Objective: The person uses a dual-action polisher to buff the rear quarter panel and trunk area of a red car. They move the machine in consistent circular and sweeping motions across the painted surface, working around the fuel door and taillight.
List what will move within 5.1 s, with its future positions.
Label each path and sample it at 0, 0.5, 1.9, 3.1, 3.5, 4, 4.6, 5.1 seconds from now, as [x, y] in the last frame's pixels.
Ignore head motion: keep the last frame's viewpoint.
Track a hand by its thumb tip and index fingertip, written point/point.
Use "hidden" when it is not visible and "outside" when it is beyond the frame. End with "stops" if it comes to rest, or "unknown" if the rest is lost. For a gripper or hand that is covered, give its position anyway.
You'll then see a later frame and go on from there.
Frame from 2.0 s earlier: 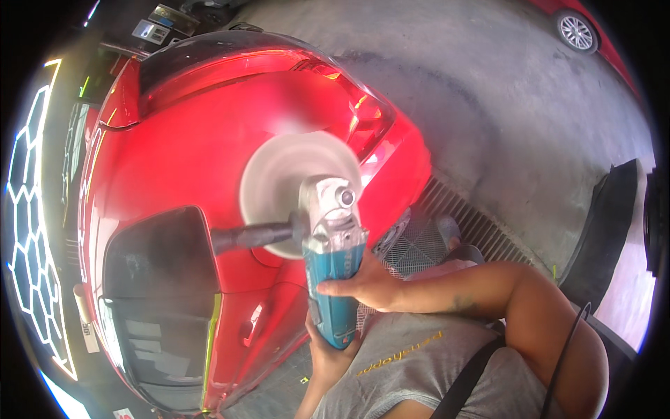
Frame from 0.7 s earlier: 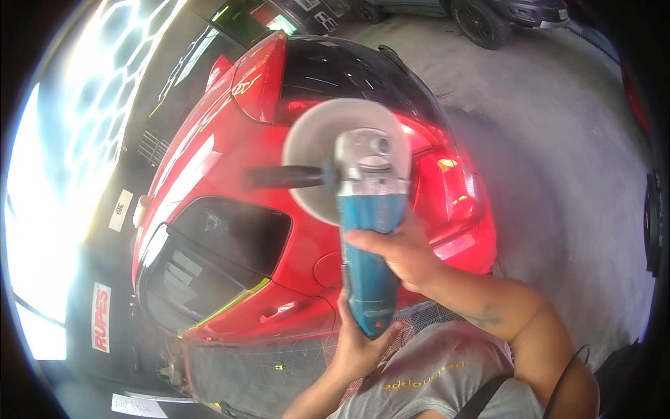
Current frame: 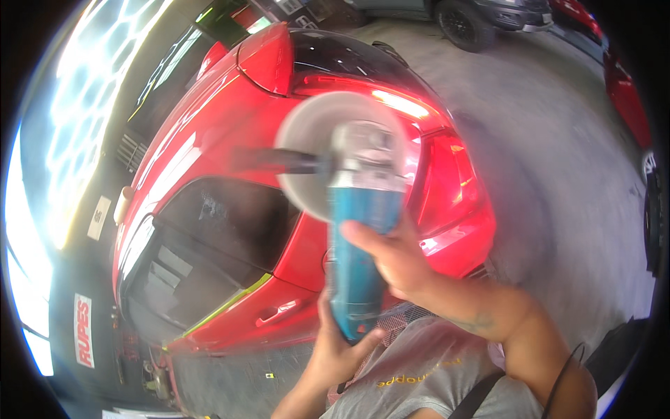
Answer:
teal electric polisher with white pad: [363, 194] [366, 219] [399, 196] [305, 271] [362, 231] [365, 225] [433, 213] [325, 144]
left hand: [380, 330]/[335, 284] [358, 345]/[321, 289] [392, 315]/[357, 268] [320, 350]/[293, 317] [360, 345]/[331, 292] [370, 286]/[372, 266] [463, 238]/[459, 224] [353, 138]/[389, 134]
right hand: [345, 226]/[356, 195] [341, 253]/[361, 222] [386, 230]/[385, 213] [280, 307]/[302, 265] [344, 312]/[364, 274] [387, 302]/[396, 254] [478, 306]/[477, 265] [463, 229]/[466, 177]

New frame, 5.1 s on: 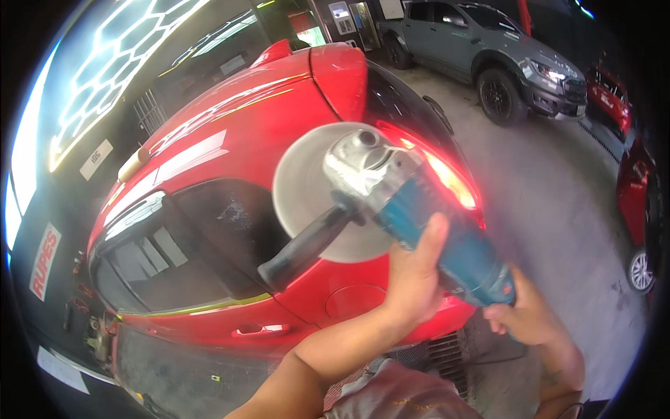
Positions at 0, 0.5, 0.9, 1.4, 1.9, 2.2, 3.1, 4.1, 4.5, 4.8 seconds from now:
teal electric polisher with white pad: [389, 197] [317, 210] [219, 220] [440, 245] [236, 244] [397, 277] [377, 280] [358, 316] [405, 271] [351, 311]
left hand: [432, 211]/[451, 211] [335, 240]/[372, 220] [208, 251]/[264, 213] [458, 280]/[454, 264] [228, 278]/[272, 230] [409, 329]/[413, 292] [381, 329]/[395, 296] [357, 362]/[373, 332] [400, 321]/[415, 292] [345, 356]/[362, 322]
right hand: [484, 310]/[491, 262] [409, 329]/[425, 262] [320, 342]/[339, 265] [446, 349]/[470, 316] [315, 346]/[339, 282] [405, 357]/[424, 327] [367, 367]/[403, 336] [351, 377]/[378, 359] [382, 355]/[400, 344] [338, 376]/[364, 357]

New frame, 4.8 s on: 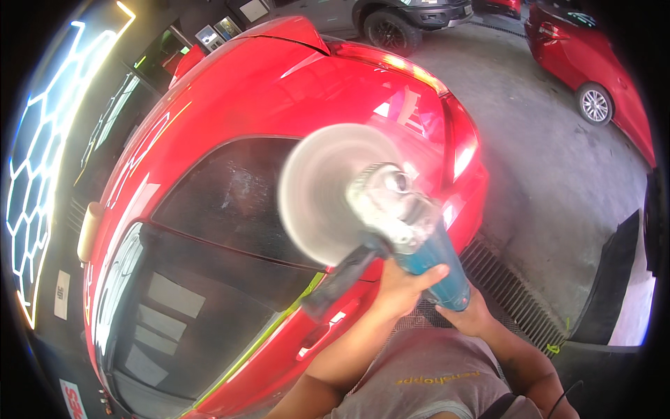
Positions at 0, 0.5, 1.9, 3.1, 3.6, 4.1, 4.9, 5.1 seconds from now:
teal electric polisher with white pad: [408, 233] [254, 198] [307, 65] [225, 223] [141, 278] [143, 265] [269, 205] [319, 181]
left hand: [444, 267]/[428, 232] [278, 240]/[312, 187] [303, 53]/[352, 62] [242, 261]/[278, 217] [145, 308]/[190, 254] [146, 294]/[183, 238] [291, 254]/[317, 189] [364, 216]/[370, 180]
right hand: [437, 308]/[445, 273] [394, 319]/[387, 247] [438, 248]/[435, 150] [376, 296]/[354, 273] [292, 324]/[282, 303] [289, 323]/[275, 279] [404, 309]/[392, 252] [413, 298]/[418, 241]

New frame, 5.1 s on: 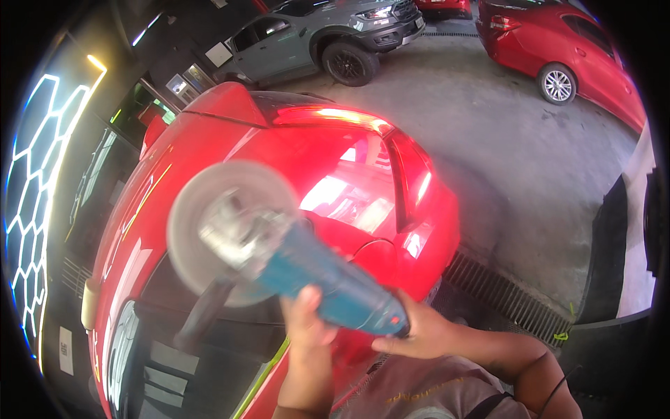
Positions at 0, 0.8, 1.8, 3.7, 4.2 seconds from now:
teal electric polisher with white pad: [272, 257] [357, 191] [165, 156] [389, 197] [371, 362]
left hand: [307, 289]/[318, 247] [386, 223]/[386, 210] [121, 131]/[180, 110] [427, 225]/[411, 211] [428, 378]/[395, 325]
right hand: [376, 343]/[378, 288] [412, 303]/[415, 272] [122, 276]/[167, 195] [463, 263]/[434, 259] [469, 365]/[435, 330]

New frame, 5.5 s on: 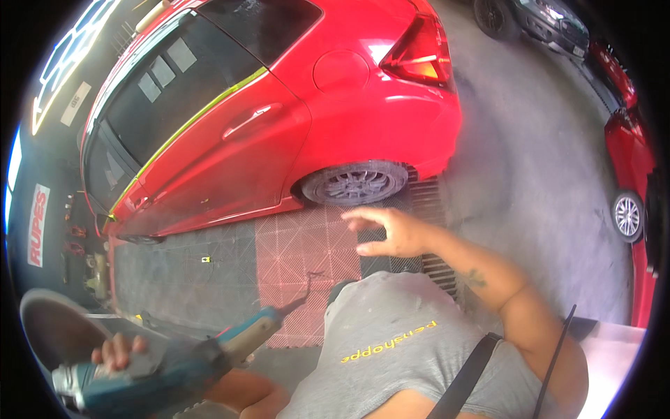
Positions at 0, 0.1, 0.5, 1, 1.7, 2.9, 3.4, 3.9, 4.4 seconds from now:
teal electric polisher with white pad: [131, 379] [131, 349] [253, 200] [283, 141] [284, 128] [282, 129] [284, 127] [264, 134] [287, 125]
left hand: [132, 416]/[92, 354] [167, 396]/[125, 311] [257, 238]/[265, 199] [240, 213]/[241, 176] [253, 188]/[244, 158] [259, 189]/[251, 150] [253, 183]/[250, 148] [246, 192]/[239, 158] [262, 183]/[257, 148]
right hand: [360, 257]/[344, 215] [329, 286]/[302, 218] [244, 226]/[251, 188] [267, 146]/[273, 135] [268, 134]/[277, 122] [267, 130]/[279, 120] [267, 130]/[280, 119] [245, 139]/[264, 124] [267, 127]/[283, 116]

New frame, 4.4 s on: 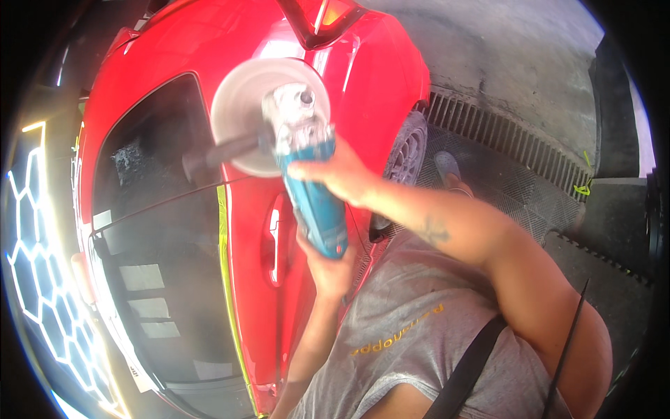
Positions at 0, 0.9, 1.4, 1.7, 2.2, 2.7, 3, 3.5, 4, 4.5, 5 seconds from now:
teal electric polisher with white pad: [304, 152] [303, 154] [281, 213] [281, 192] [291, 198] [324, 124] [314, 190] [317, 167] [341, 99] [319, 233] [326, 188]
left hand: [352, 241]/[302, 218] [360, 242]/[303, 222] [351, 282]/[299, 269] [350, 265]/[295, 252] [342, 284]/[283, 263] [347, 233]/[287, 198] [346, 279]/[291, 255] [349, 269]/[288, 241] [380, 214]/[314, 180] [345, 316]/[299, 297] [347, 289]/[296, 267]
right hand: [290, 169]/[289, 144] [294, 170]/[289, 143] [276, 240]/[276, 191] [273, 215]/[276, 175] [293, 222]/[279, 190] [341, 141]/[305, 137] [329, 214]/[304, 198] [331, 190]/[308, 180] [347, 113]/[332, 115] [344, 260]/[317, 251] [354, 218]/[322, 208]

